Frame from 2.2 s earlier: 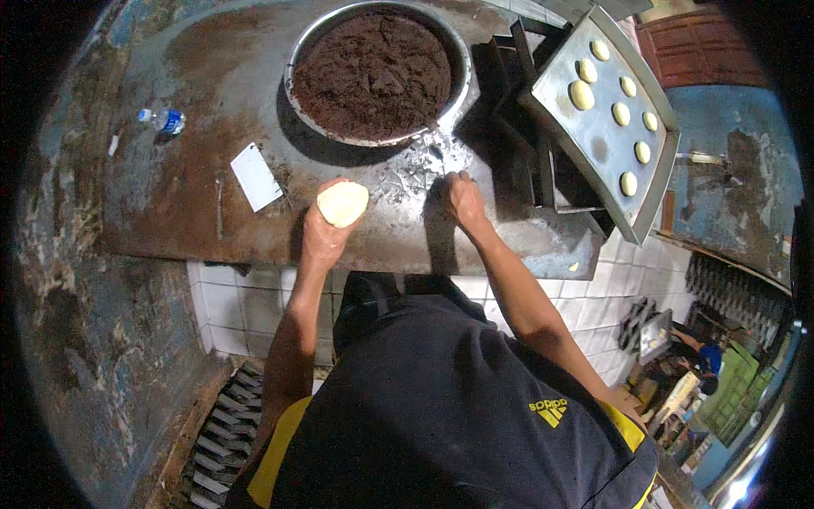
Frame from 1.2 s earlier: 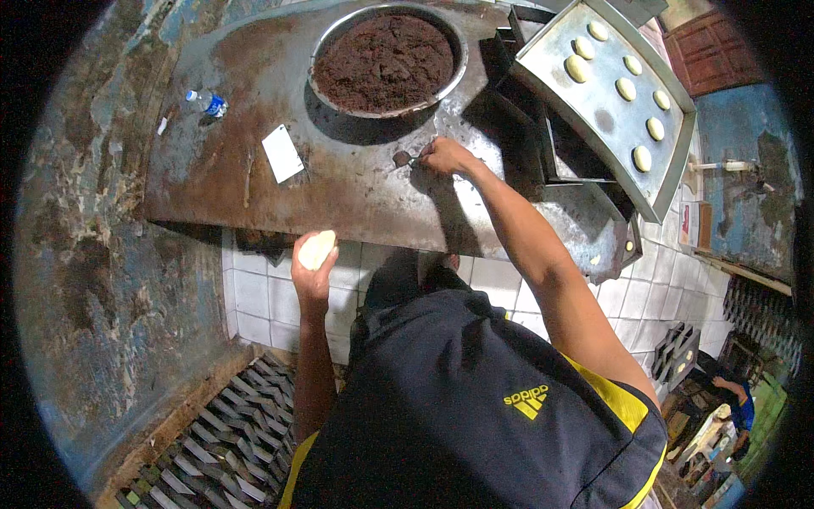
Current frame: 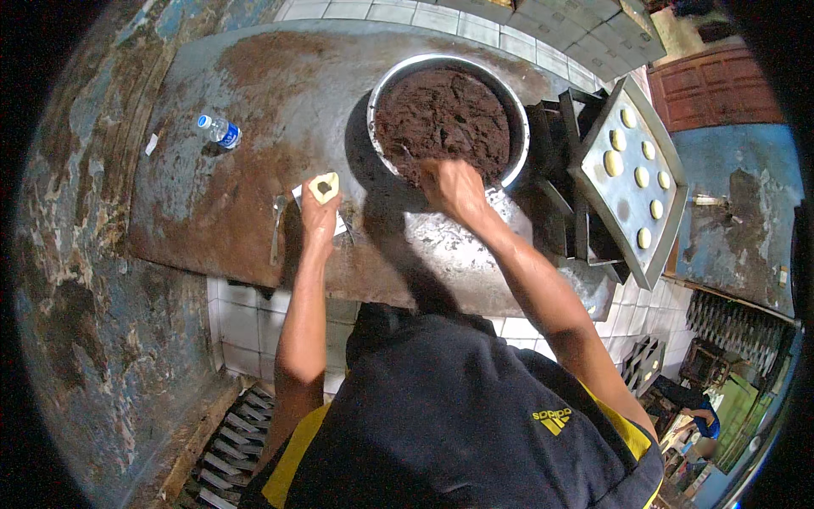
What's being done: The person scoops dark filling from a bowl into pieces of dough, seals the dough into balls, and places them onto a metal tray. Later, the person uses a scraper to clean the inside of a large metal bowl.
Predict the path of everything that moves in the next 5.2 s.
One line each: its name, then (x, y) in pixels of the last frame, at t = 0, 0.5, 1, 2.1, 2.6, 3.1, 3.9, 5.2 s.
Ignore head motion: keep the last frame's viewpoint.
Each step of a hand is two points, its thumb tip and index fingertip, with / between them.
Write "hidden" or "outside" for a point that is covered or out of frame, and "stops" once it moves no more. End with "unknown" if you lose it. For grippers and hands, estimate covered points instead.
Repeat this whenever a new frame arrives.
pale dough piece: (324, 187) (358, 167) (386, 162) (524, 314) (541, 343) (600, 270) (629, 208) (629, 208)
pale dough piece: (613, 163) (613, 163) (613, 163) (613, 163) (613, 163) (613, 163) (613, 164) (383, 265)
metal spoon: (413, 163) (417, 146) (400, 173) (439, 249) (439, 249) (439, 249) (439, 249) (427, 231)
left hand: (341, 192)/(324, 178) (370, 172)/(352, 151) (392, 176)/(385, 147) (538, 338)/(543, 316) (562, 362)/(565, 333) (634, 262)/(630, 247) (586, 225)/(586, 209) (409, 277)/(390, 247)
right hand: (430, 178)/(426, 171) (433, 154)/(423, 159) (427, 192)/(422, 203) (540, 334)/(540, 321) (568, 361)/(575, 342) (628, 261)/(608, 261) (613, 161)/(616, 159) (431, 242)/(440, 244)

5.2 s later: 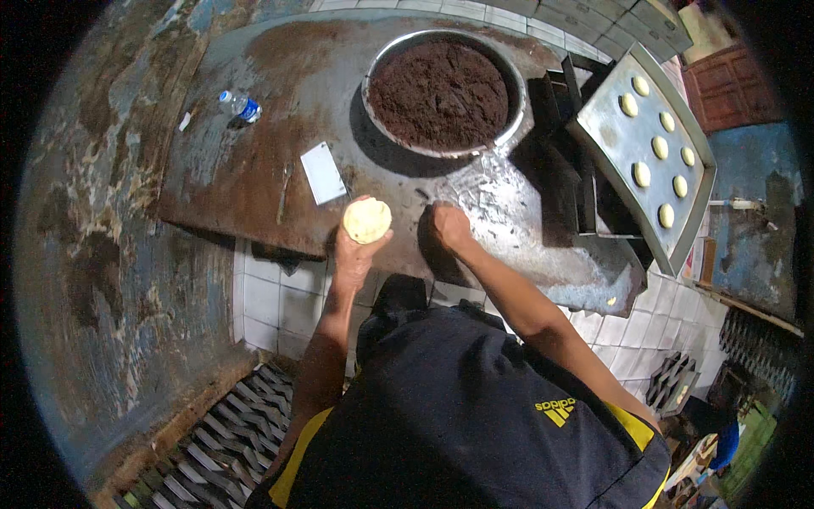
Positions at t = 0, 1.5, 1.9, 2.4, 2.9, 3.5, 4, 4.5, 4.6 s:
pale dough piece: (366, 220) (497, 239) (570, 329) (609, 295) (610, 129) stops
metal spoon: (427, 200) (495, 204) stops
left hand: (392, 233)/(375, 204) (509, 247)/(504, 219) (586, 328)/(594, 304) (611, 262)/(613, 253) (596, 135)/(584, 100) (514, 154)/(510, 123) (464, 281)/(447, 251) (418, 352)/(408, 332) (422, 340)/(417, 321)
right hand: (430, 210)/(441, 214) (509, 270)/(512, 237) (576, 326)/(583, 309) (598, 295)/(617, 281) (606, 128)/(617, 117) (623, 95)/(619, 88) (708, 128)/(671, 109) (530, 289)/(527, 271) (613, 248)/(629, 234)

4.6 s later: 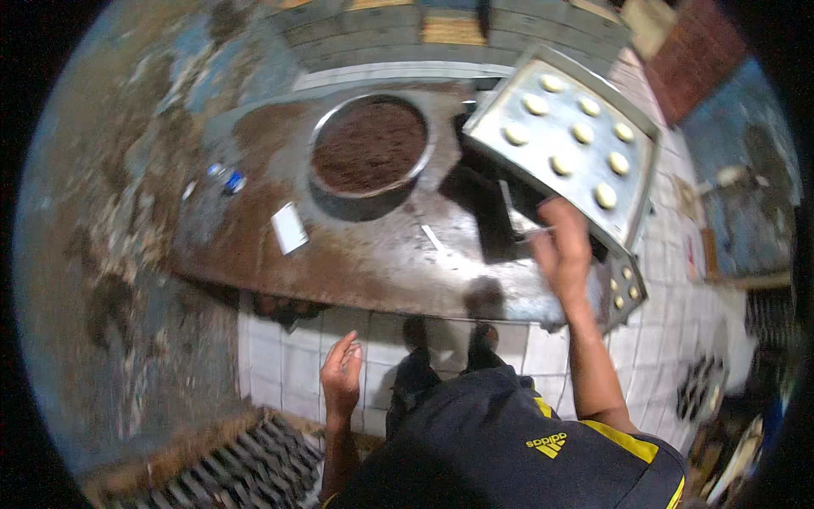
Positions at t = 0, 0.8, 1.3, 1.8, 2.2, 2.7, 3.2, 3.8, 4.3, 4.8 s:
pale dough piece: (561, 164) (619, 263) (633, 298) hidden hidden hidden hidden hidden hidden hidden
pale dough piece: (515, 134) (601, 210) (644, 266) hidden hidden hidden hidden hidden hidden hidden
shiny metal baking tray with dough balls: (572, 143) (646, 245) (634, 296) (609, 318) stops
large metal bowl with chocolate smears: hidden hidden hidden hidden hidden hidden hidden (375, 216) (248, 298) (211, 271)
left hand: (356, 351)/(353, 334) (495, 181)/(463, 153) (446, 169)/(427, 174) (443, 167)/(427, 168) (485, 173)/(463, 158) (347, 358)/(333, 346) (335, 378)/(327, 373) (324, 362)/(321, 358) (236, 351)/(234, 351) (205, 320)/(202, 324)
right hand: (539, 242)/(550, 222) (645, 348)/(646, 342) (632, 349)/(635, 349) (589, 329)/(588, 328) (548, 356)/(543, 357) (423, 298)/(424, 297) (420, 196)/(413, 197) (395, 242)/(394, 241) (295, 288)/(295, 285) (251, 236)/(252, 233)

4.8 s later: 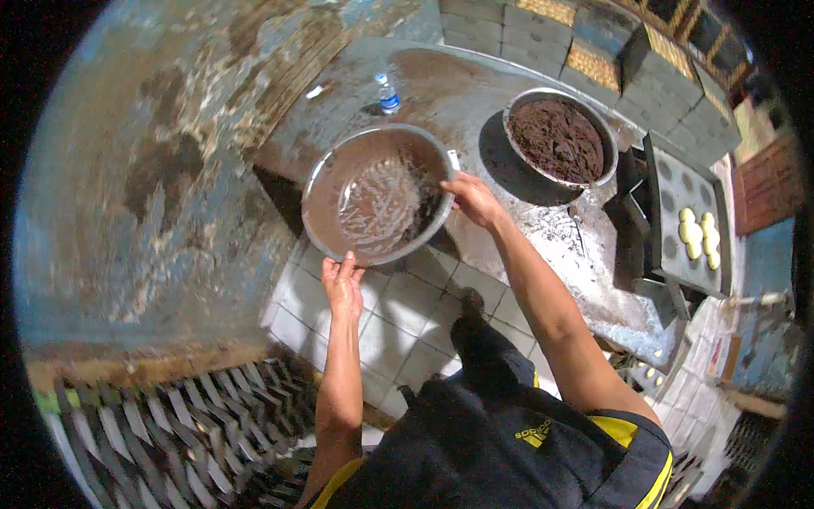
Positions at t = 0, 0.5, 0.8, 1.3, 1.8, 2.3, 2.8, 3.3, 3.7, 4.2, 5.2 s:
white plastic scraper: (454, 160) (457, 160) (466, 165) (431, 168) (431, 168) (431, 168) (431, 168) (458, 165) (355, 175) (338, 139) (340, 123)
large metal bowl with chocolate smears: (379, 196) (356, 155) (346, 154) (349, 141) (361, 145) (365, 145) (378, 162) (378, 163) (382, 159) (388, 150) (394, 161)
left hand: (351, 248)/(342, 251) (345, 204)/(344, 204) (340, 208)/(338, 207) (357, 168)/(376, 172) (353, 180)/(367, 181) (348, 176)/(360, 181) (373, 209)/(371, 206) (349, 208)/(345, 209) (365, 206)/(362, 198) (390, 200)/(387, 199) (395, 206)/(398, 201)
right hand: (446, 177)/(441, 172) (460, 180)/(463, 164) (474, 186)/(478, 167) (398, 174)/(401, 158) (384, 164)/(389, 162) (379, 173)/(389, 171) (425, 142)/(428, 135) (482, 181)/(483, 168) (405, 181)/(393, 169) (369, 141)/(378, 137) (366, 125)/(370, 124)

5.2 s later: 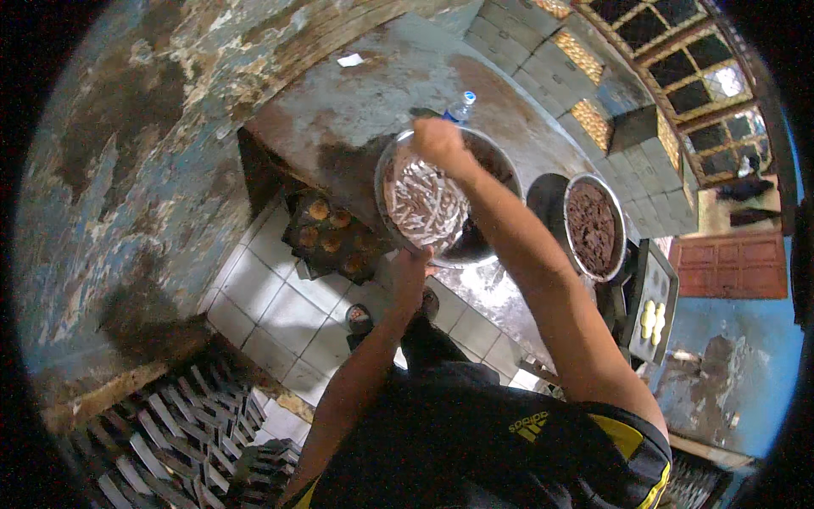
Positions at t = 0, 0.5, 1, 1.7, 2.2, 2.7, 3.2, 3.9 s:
white plastic scraper: (420, 127) (539, 217) (486, 201) (496, 266) (457, 304) stops
large metal bowl with chocolate smears: (448, 197) (445, 193) (434, 188) (457, 177) (482, 201) (386, 269) (466, 373) (416, 325)
left hand: (433, 249)/(433, 244) (407, 231)/(399, 235) (386, 225)/(378, 232) (414, 215)/(399, 193) (411, 221)/(404, 216) (318, 314)/(308, 291) (384, 411)/(379, 387) (344, 397)/(332, 375)
right hand: (419, 140)/(422, 140) (539, 226)/(530, 209) (509, 196)/(497, 184) (507, 277)/(510, 258) (479, 305)/(481, 294) (466, 372)/(466, 366) (511, 424)/(513, 413) (557, 330)/(548, 331)

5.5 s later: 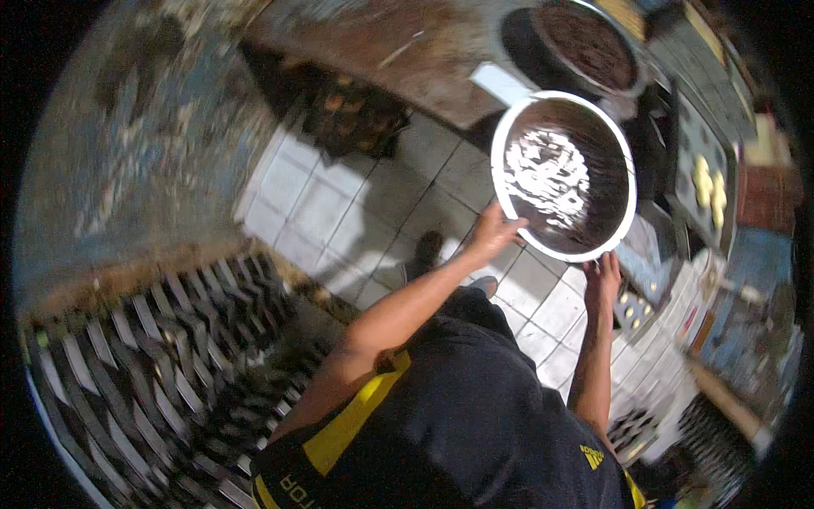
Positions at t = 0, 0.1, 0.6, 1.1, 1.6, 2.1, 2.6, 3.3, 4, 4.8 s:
large metal bowl with chocolate smears: (563, 176) (570, 178) (569, 165) (576, 167) (517, 172) (307, 229) hidden hidden hidden hidden
left hand: (525, 222)/(520, 208) (541, 231)/(533, 210) (585, 211)/(575, 194) (579, 205)/(570, 192) (451, 199)/(442, 180) (297, 286)/(285, 282) unknown
right hand: (605, 254)/(604, 244) (618, 268)/(610, 258) (557, 289)/(546, 296) (553, 308)/(543, 308) (517, 284)/(507, 283) (457, 199)/(457, 197) unknown

